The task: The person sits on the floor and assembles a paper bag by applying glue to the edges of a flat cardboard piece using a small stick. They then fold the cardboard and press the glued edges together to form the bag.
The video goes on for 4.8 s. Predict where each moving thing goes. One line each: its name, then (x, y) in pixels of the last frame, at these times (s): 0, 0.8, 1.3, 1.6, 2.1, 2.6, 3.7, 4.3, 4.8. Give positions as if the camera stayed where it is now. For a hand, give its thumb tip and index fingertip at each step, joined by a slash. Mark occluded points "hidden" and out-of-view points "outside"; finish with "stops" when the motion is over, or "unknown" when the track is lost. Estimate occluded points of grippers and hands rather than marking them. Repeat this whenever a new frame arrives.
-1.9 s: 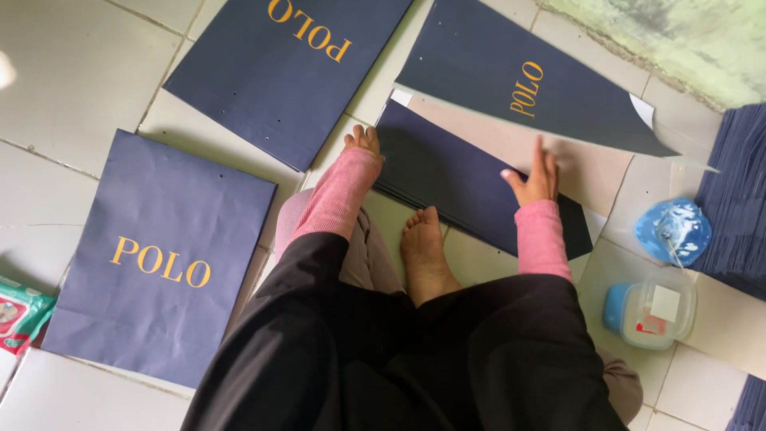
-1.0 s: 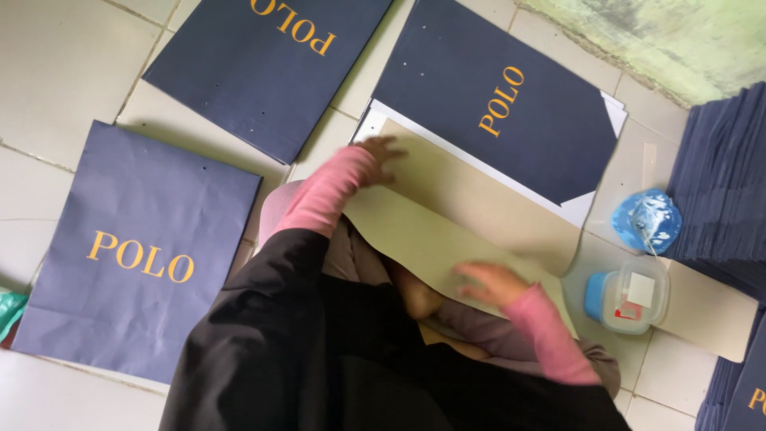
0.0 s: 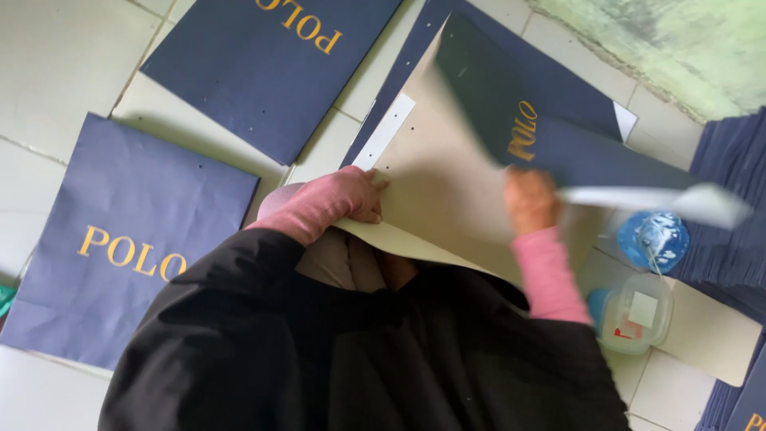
navy POLO paper bag sheet: (503, 168) (480, 182) (483, 184) (483, 184) (485, 184) (487, 185) (487, 154) (490, 172) (485, 184)
left hand: (380, 221)/(382, 218) (404, 199)/(428, 174) (403, 200)/(427, 174) (403, 201)/(428, 174) (403, 200)/(428, 175) (402, 199)/(430, 174) (389, 181)/(428, 169) (395, 187)/(429, 172) (398, 201)/(428, 177)
right hand: (518, 177)/(517, 183) (464, 192)/(463, 191) (464, 195)/(464, 192) (464, 195)/(463, 192) (465, 195)/(464, 192) (443, 180)/(442, 154) (436, 31)/(451, 9) (470, 121)/(478, 93) (625, 154)/(641, 144)

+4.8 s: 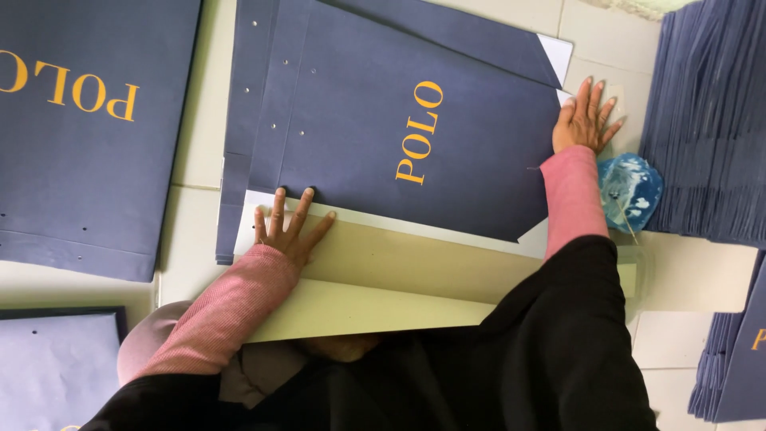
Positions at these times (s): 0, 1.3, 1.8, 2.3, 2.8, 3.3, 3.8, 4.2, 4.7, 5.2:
navy POLO paper bag sheet: (407, 198) (406, 187) (404, 192) (405, 194) (402, 185) (398, 207) (391, 184) (390, 177) (384, 171) (384, 171)
thin glue applicator stick: (627, 220) (627, 220) (627, 220) (627, 220) (627, 220) (627, 220) (626, 220) (632, 208) (629, 208) (629, 201)
blue tub smeared with glue: (630, 192) (630, 192) (630, 192) (630, 192) (630, 192) (630, 192) (630, 192) (630, 192) (630, 192) (617, 178)
left hand: (306, 259)/(332, 218) (311, 258)/(330, 215) (304, 259)/(329, 216) (307, 255)/(326, 215) (304, 255)/(323, 217) (306, 252)/(318, 213) (293, 254)/(308, 214) (300, 263)/(314, 224) (481, 310)/(477, 295) (603, 206)/(584, 204)
right hand: (569, 101)/(587, 79) (310, 50)/(338, 7) (523, 91)/(543, 68) (355, 150)/(359, 118) (520, 218)/(542, 196) (382, 403)/(371, 359) (626, 229)/(635, 222) (632, 209)/(635, 200) (634, 206)/(636, 204) (633, 198)/(631, 197)

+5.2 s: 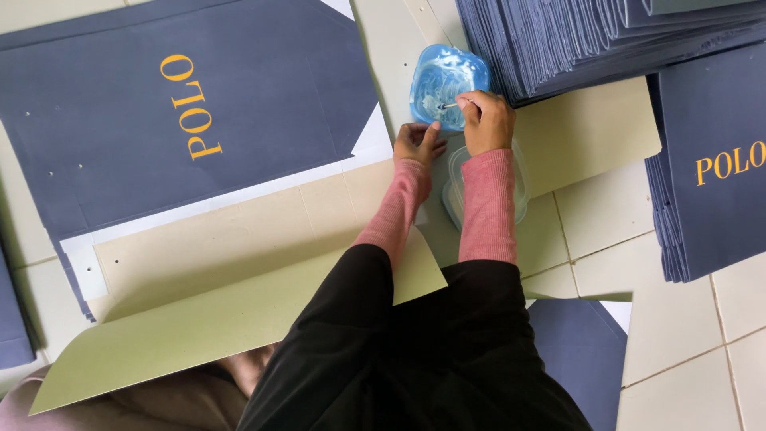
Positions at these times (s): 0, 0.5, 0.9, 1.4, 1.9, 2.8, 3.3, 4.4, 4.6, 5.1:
navy POLO paper bag sheet: (218, 180) (218, 180) (218, 180) (218, 180) (218, 180) (261, 154) (250, 160) stops
thin glue applicator stick: (457, 104) (456, 100) (454, 99) (446, 108) (462, 94) (81, 228) (48, 240) (51, 239) (30, 248) (50, 238)
left hand: (437, 121)/(428, 126) (439, 126)/(434, 129) (436, 130)/(430, 133) (436, 130)/(430, 134) (317, 211)/(314, 202) (120, 217)/(112, 204) (107, 223)/(111, 213) (119, 229)/(122, 219) stops
right hand: (459, 99)/(457, 99) (465, 91)/(460, 92) (462, 89)/(458, 92) (453, 97)/(450, 102) (496, 86)/(481, 84) (94, 214)/(90, 213) (63, 226)/(57, 225) (63, 225)/(56, 227) (40, 232)/(33, 236) (61, 223)/(52, 225)

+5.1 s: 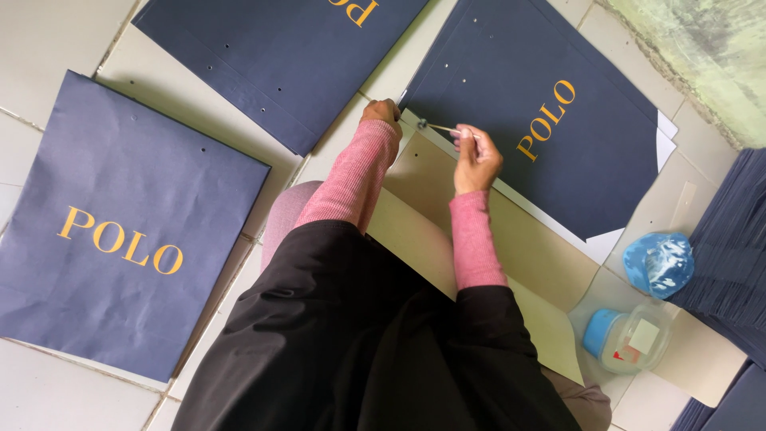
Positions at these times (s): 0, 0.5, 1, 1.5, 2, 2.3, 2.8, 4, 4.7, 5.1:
navy POLO paper bag sheet: (511, 177) (512, 176) (511, 177) (512, 177) (509, 175) (510, 174) (502, 175) (481, 164) (482, 165) (488, 165)
thin glue applicator stick: (445, 129) (464, 143) (435, 123) (464, 141) (485, 158) (460, 135) (622, 212) (686, 285) (693, 271) (687, 273)
left hand: (392, 127)/(400, 121) (393, 127)/(399, 121) (394, 126)/(400, 120) (395, 127)/(401, 119) (394, 124)/(401, 117) (395, 126)/(400, 117) (394, 132)/(394, 115) (399, 140)/(400, 117) stops
right hand: (466, 132)/(460, 126) (485, 146)/(479, 142) (457, 124)/(451, 121) (484, 140)/(479, 138) (507, 153)/(501, 155) (480, 128)/(475, 129) (645, 231)/(640, 224) (701, 294)/(696, 289) (699, 278)/(694, 268) (698, 286)/(694, 275)

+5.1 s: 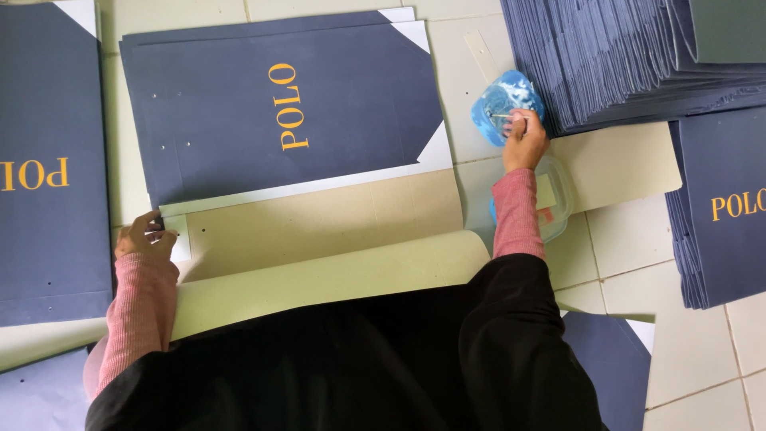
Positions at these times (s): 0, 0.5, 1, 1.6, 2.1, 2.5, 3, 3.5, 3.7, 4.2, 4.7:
navy POLO paper bag sheet: (302, 169) (300, 173) (314, 161) (309, 165) (315, 163) (312, 165) (309, 165) (312, 165) (311, 165) (310, 166) (319, 162)
thin glue applicator stick: (504, 116) (535, 118) (364, 146) (251, 190) (265, 192) (222, 199) (256, 205) (196, 214) (217, 214) (237, 207) (277, 204)
left hand: (169, 233)/(160, 214) (168, 237)/(159, 218) (180, 223)/(164, 203) (169, 228)/(154, 204) (176, 226)/(163, 204) (173, 229)/(159, 207) (174, 227)/(161, 209) (176, 228)/(162, 207) (175, 227)/(161, 207) (173, 230)/(159, 209) (194, 218)/(180, 201)
right hand: (521, 118)/(510, 113) (541, 116)/(534, 113) (389, 136)/(382, 136) (264, 183)/(261, 182) (282, 186)/(272, 185) (241, 195)/(231, 194) (276, 202)/(261, 203) (217, 209)/(203, 211) (242, 209)/(220, 212) (258, 210)/(237, 210) (292, 216)/(282, 215)

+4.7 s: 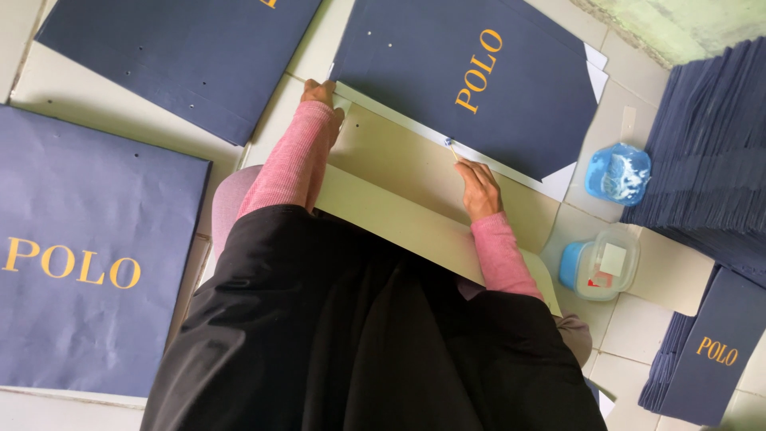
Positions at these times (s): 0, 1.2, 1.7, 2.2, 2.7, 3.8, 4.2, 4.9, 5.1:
navy POLO paper bag sheet: (452, 133) (462, 120) stops
thin glue applicator stick: (457, 152) (648, 273) (669, 271) (688, 274) (688, 275) (661, 280) (672, 263) (598, 240) (580, 237)
clear plastic lid with label: (608, 262) (608, 262) (629, 229) (664, 164) (657, 170) stops
lidded blue tub with red label: (585, 269) (585, 267) (618, 271) (644, 269) (644, 269) (635, 269) (639, 264) (625, 258) (627, 259)
left hand: (343, 114)/(338, 91) (580, 255)/(603, 236) (607, 214)/(611, 208) (634, 174)/(638, 175) (632, 209)/(638, 167) (588, 285)/(595, 240) (570, 242)/(571, 224) (549, 242)/(561, 237) (553, 253)/(564, 239)
right hand: (463, 169)/(455, 164) (677, 287)/(661, 281) (699, 287)/(678, 280) (712, 292)/(691, 284) (711, 294)/(692, 287) (684, 297)/(667, 288) (695, 279)/(679, 269) (608, 252)/(603, 255) (576, 242)/(588, 252)

